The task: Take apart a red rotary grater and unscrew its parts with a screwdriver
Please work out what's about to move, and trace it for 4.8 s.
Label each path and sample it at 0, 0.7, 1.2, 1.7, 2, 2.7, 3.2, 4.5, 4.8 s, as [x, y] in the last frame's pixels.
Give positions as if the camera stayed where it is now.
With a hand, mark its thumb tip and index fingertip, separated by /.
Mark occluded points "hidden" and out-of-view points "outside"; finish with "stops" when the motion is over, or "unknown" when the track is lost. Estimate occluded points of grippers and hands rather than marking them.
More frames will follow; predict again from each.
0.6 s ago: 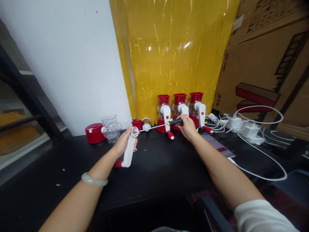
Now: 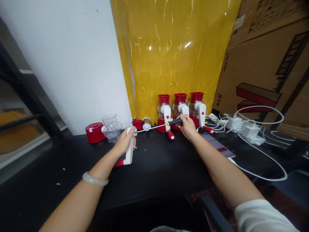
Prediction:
right hand: [180, 113]/[180, 119] [176, 116]/[178, 122] [177, 119]/[178, 120] [179, 115]/[178, 120] [176, 116]/[177, 122] stops

